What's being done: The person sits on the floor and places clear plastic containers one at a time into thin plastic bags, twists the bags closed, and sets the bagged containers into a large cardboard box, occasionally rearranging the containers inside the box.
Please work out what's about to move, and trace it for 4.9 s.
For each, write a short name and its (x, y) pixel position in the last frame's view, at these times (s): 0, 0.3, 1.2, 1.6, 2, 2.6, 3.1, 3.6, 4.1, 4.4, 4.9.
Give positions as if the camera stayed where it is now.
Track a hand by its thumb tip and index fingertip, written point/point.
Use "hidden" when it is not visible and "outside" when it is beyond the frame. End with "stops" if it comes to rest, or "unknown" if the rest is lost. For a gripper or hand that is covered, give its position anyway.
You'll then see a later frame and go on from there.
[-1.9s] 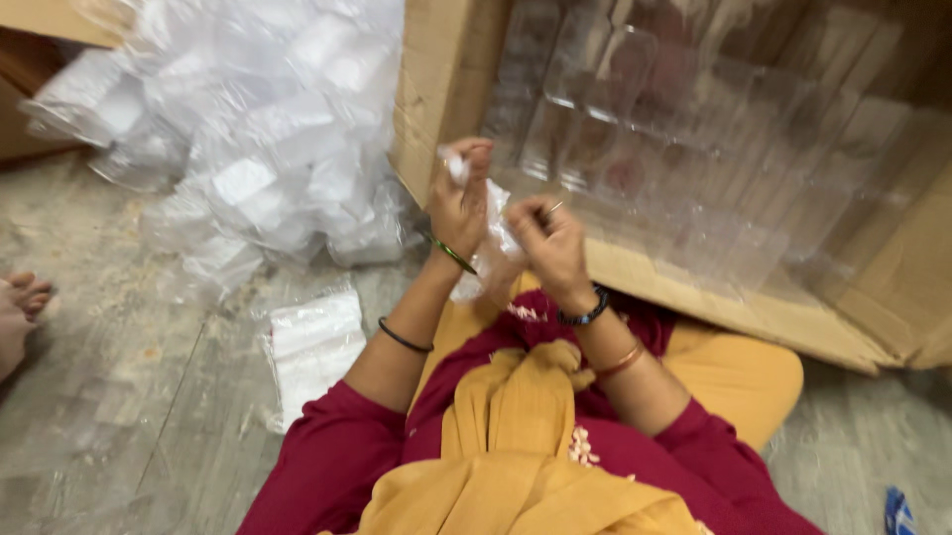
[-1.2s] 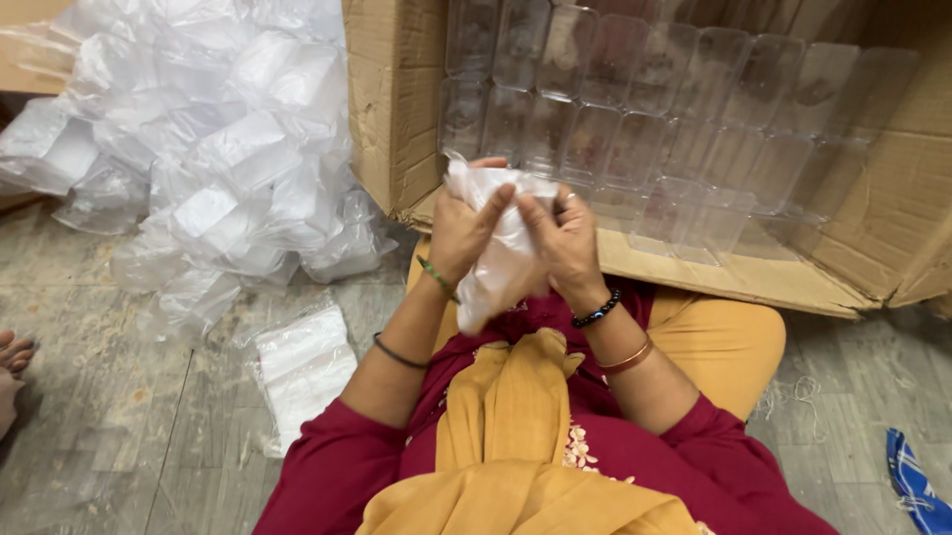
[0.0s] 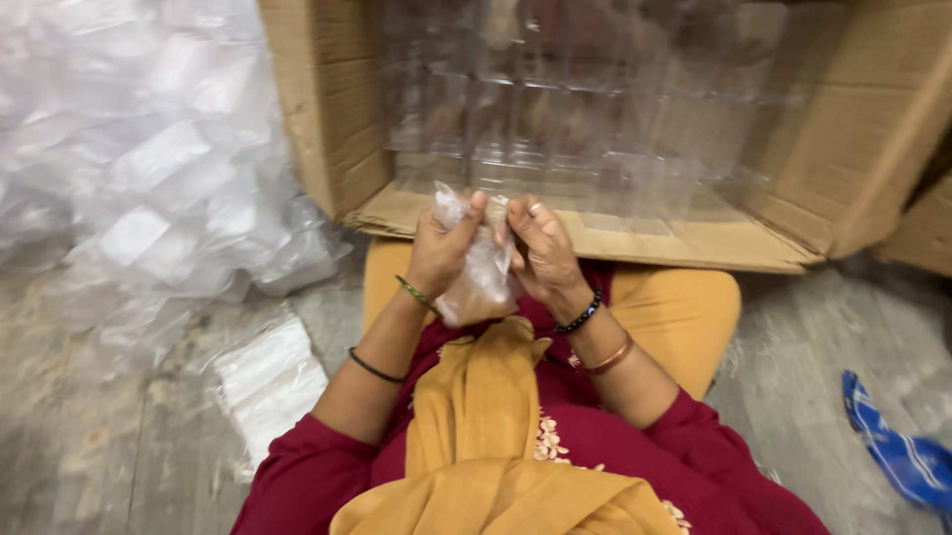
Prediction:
bunch of thin plastic bags: (476, 267) (471, 278) (480, 271) (407, 358) (336, 409) (305, 307) (393, 278) (459, 283) (596, 251) (598, 257) (395, 362)
thin plastic bag: hidden (581, 273) (528, 194) (391, 281) (358, 312) (230, 311) stops
clear plastic container: hidden hidden (522, 191) (393, 277) (354, 311) (230, 311) stops
thin plastic bag: hidden hidden hidden hidden hidden hidden hidden hidden (646, 208) (635, 217) (442, 308)
clear plastic container: hidden hidden hidden hidden hidden hidden hidden hidden hidden (636, 188) (424, 309)
left hand: (482, 206)/(487, 221) (515, 214)/(525, 213) (468, 174)/(484, 180) (386, 280)/(391, 276) (325, 325)/(338, 307) (253, 256)/(268, 248) (380, 224)/(370, 231) (463, 213)/(467, 235) (638, 140)/(641, 138) (622, 146)/(628, 159) (414, 301)/(435, 266)
right hand: (519, 207)/(514, 214) (613, 228)/(612, 218) (549, 199)/(542, 187) (420, 260)/(433, 270) (372, 271)/(368, 260) (334, 271)/(330, 249) (413, 220)/(410, 220) (492, 206)/(489, 214) (707, 150)/(715, 148) (671, 164)/(658, 159) (445, 221)/(435, 228)

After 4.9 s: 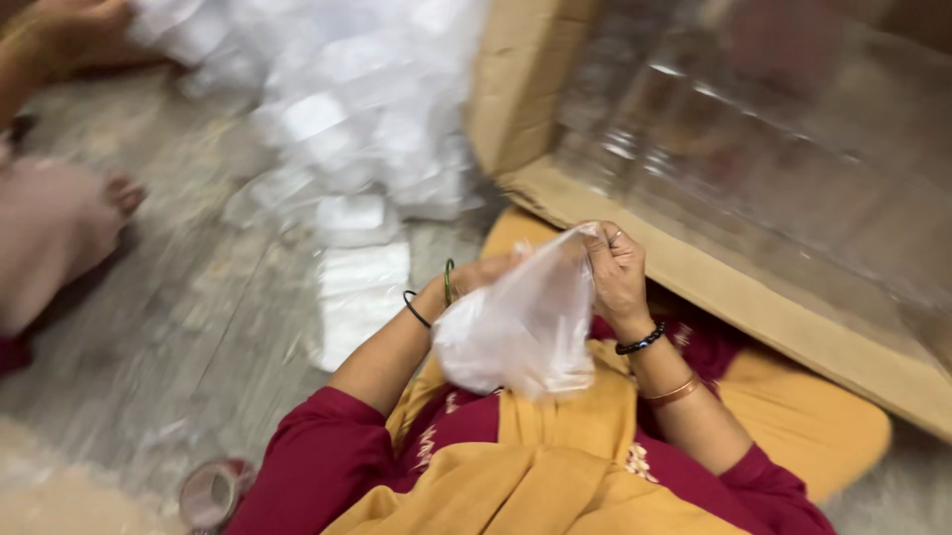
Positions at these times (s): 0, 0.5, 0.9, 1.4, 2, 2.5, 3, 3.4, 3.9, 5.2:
bunch of thin plastic bags: (473, 342) (355, 289) (371, 259) (584, 109) (586, 106) (594, 96) (534, 199) (521, 218) (761, 188) (609, 268)
thin plastic bag: (538, 312) (345, 217) (342, 200) stops
clear plastic container: (521, 305) (345, 214) (342, 200) stops
row of clear plastic containers: hidden hidden hidden (749, 53) (765, 51) (772, 42) (702, 206) (701, 230) stops
left hand: (517, 293)/(549, 267) (313, 192)/(321, 189) (398, 184)/(387, 183) (656, 21)/outside (663, 15)/outside (674, 4)/outside (597, 167)/(564, 117) (578, 196)/(554, 146) (920, 125)/(897, 105) (670, 193)/(668, 184)
right hand: (585, 232)/(571, 233) (515, 255)/(515, 258) (691, 134)/(702, 129) (858, 128)/(907, 125) (851, 100)/(938, 133) (854, 93)/(949, 106) (806, 267)/(882, 272) (813, 291)/(916, 292) outside (777, 297)/(858, 283)

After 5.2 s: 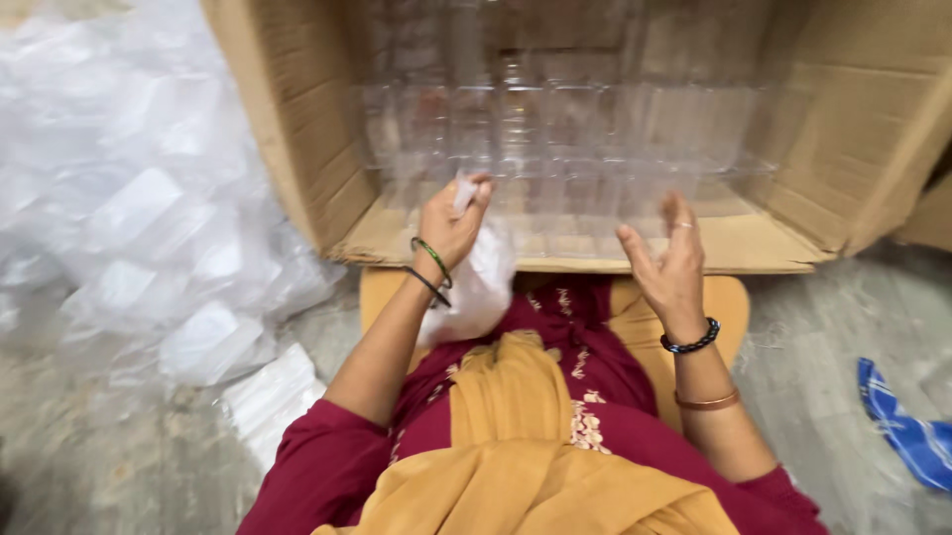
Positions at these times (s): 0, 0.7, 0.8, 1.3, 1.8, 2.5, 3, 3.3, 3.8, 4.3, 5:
bunch of thin plastic bags: (476, 279) (468, 332) (465, 340) (464, 366) (445, 329) (427, 388) (317, 461) (237, 412) (360, 349) (428, 355) (473, 352)
thin plastic bag: hidden hidden hidden hidden (514, 291) (412, 312) (326, 353) (183, 314) (173, 328) stops
clear plastic container: hidden hidden hidden hidden hidden (411, 313) (325, 354) (182, 315) (170, 326) stops
left hand: (487, 192)/(485, 181) (463, 277)/(458, 263) (457, 267)/(463, 264) (470, 295)/(481, 306) (480, 232)/(487, 219) (379, 307)/(395, 299) (271, 416)/(290, 333) (163, 329)/(172, 340) (323, 308)/(303, 275) (400, 294)/(399, 288) (475, 278)/(478, 305)
right hand: (615, 234)/(666, 191) (494, 264)/(494, 275) (494, 270)/(494, 279) (501, 271)/(495, 281) (561, 229)/(560, 214) (439, 301)/(427, 301) (374, 311)/(352, 298) (386, 320)/(383, 303) (364, 295)/(360, 291) (435, 280)/(433, 286) (521, 277)/(518, 283)

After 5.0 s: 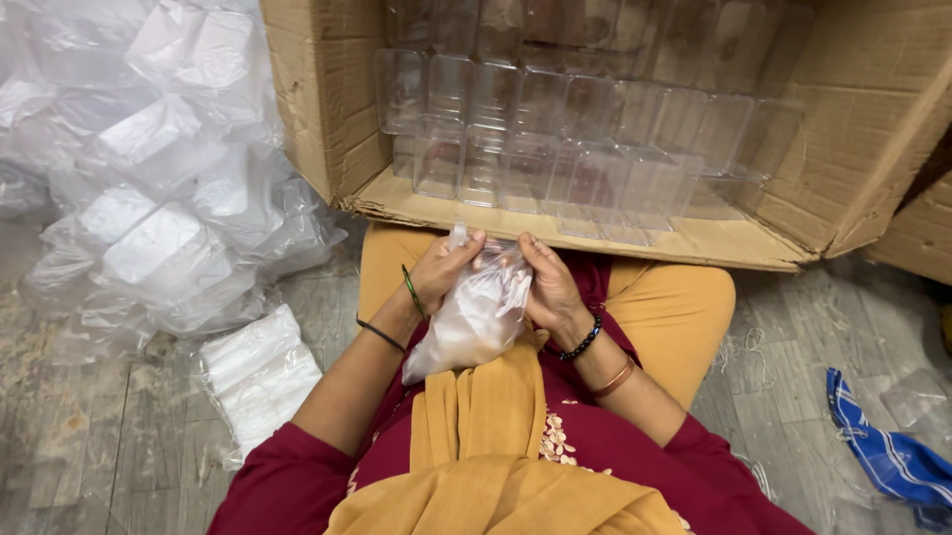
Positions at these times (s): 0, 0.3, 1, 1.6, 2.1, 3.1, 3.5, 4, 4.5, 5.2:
bunch of thin plastic bags: (473, 309) (453, 292) (437, 312) (314, 405) (162, 313) (440, 296) (436, 321) (574, 261) (406, 323) (332, 413)
thin plastic bag: hidden (524, 280) (456, 245) (359, 317) (148, 208) (120, 205) stops
clear plastic container: hidden hidden (454, 239) (359, 317) (146, 205) (120, 205) stops
thin plastic bag: hidden hidden hidden hidden hidden hidden (493, 279) (638, 212) (459, 255) (356, 316)
clear plastic container: hidden hidden hidden hidden hidden hidden hidden (641, 179) (452, 253) (355, 313)
left hand: (484, 235)/(483, 263) (492, 213)/(508, 206) (426, 212)/(433, 219) (286, 331)/(314, 302) (91, 189)/(55, 211) (438, 217)/(437, 227) (457, 235)/(478, 242) (631, 148)/(613, 159) (387, 227)/(387, 228) (319, 313)/(350, 314)
right hand: (528, 240)/(525, 246) (598, 237)/(595, 225) (509, 229)/(496, 233) (367, 256)/(366, 240) (387, 258)/(385, 232) (473, 217)/(468, 222) (536, 222)/(535, 228) (690, 164)/(691, 157) (454, 250)/(447, 267) (343, 264)/(351, 257)

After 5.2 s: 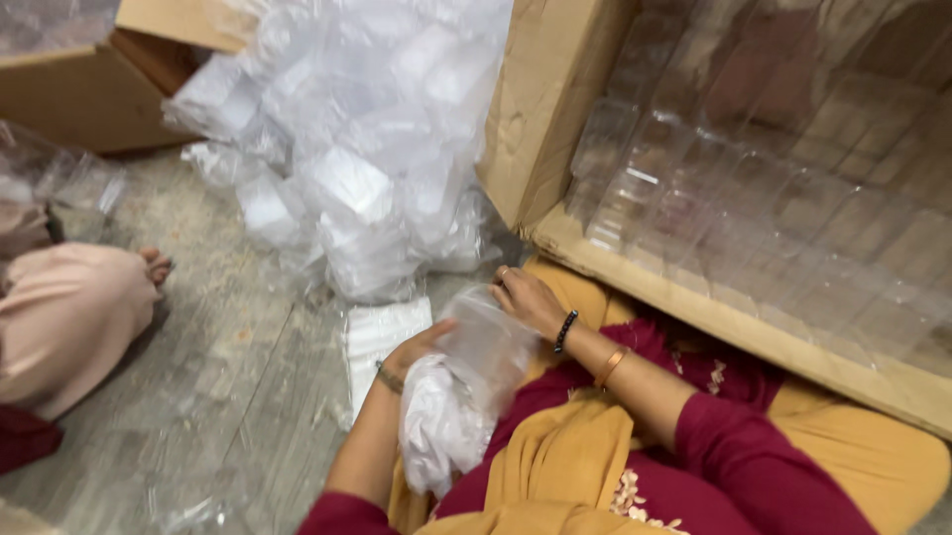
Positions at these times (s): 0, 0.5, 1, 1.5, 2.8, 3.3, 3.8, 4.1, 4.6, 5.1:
bunch of thin plastic bags: (439, 424) (445, 356) (508, 310) (536, 301) stops
thin plastic bag: (488, 339) (435, 279) hidden hidden hidden hidden hidden hidden hidden hidden
clear plastic container: (488, 336) (435, 279) hidden hidden hidden hidden hidden hidden hidden hidden
clear plastic container: hidden hidden (610, 138) (624, 111) (626, 239) stops
clear plastic container: hidden hidden hidden hidden (710, 138) (717, 136) (716, 252) (689, 256) stops
clear plastic container: hidden hidden hidden hidden hidden hidden (653, 143) (657, 131) (763, 79) (752, 276)
left hand: (456, 325)/(482, 335) (449, 273)/(413, 293) (545, 215)/(536, 207) (597, 223)/(573, 208) (569, 213)/(576, 213) (565, 217)/(572, 213) (567, 211)/(575, 204) (573, 216)/(589, 194) (573, 214)/(591, 195) (569, 220)/(578, 219)
right hand: (494, 288)/(502, 283) (533, 308)/(539, 302) (643, 297)/(646, 292) (588, 108)/(615, 69) (693, 136)/(732, 104) (698, 136)/(746, 91) (688, 252)/(718, 217) (644, 111)/(683, 85) (773, 86)/(845, 37) (753, 229)/(781, 189)

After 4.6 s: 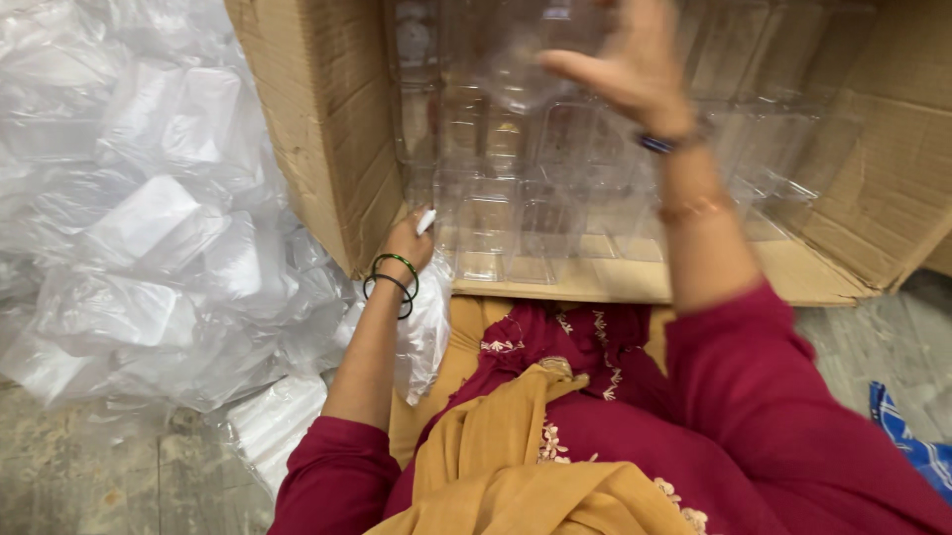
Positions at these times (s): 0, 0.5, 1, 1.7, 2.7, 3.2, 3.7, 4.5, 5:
bunch of thin plastic bags: (422, 320) (422, 318) (420, 318) (422, 315) (412, 314) (414, 315) (411, 317) (403, 317) (401, 321)
clear plastic container: (533, 59) (599, 242) (599, 242) (599, 242) hidden hidden hidden hidden hidden
clear plastic container: hidden (568, 136) (563, 120) (644, 231) (637, 237) stops
clear plastic container: hidden hidden hidden hidden (785, 162) (707, 244) stops
clear plastic container: hidden hidden hidden hidden hidden (674, 143) (805, 98) (792, 233) hidden
left hand: (424, 221)/(433, 195) (423, 227)/(432, 221) (423, 228)/(432, 223) (427, 225)/(431, 219) (422, 222)/(423, 217) (423, 222)/(424, 216) (419, 224)/(419, 221) (411, 222)/(413, 220) (413, 222)/(410, 222)
right hand: (547, 57)/outside (586, 193)/(597, 139) (543, 143)/(562, 77) (642, 223)/(653, 169) (764, 188)/(832, 142) (652, 135)/(707, 100) (825, 116)/(930, 58) (761, 163)/(812, 145) (701, 110)/(773, 38)

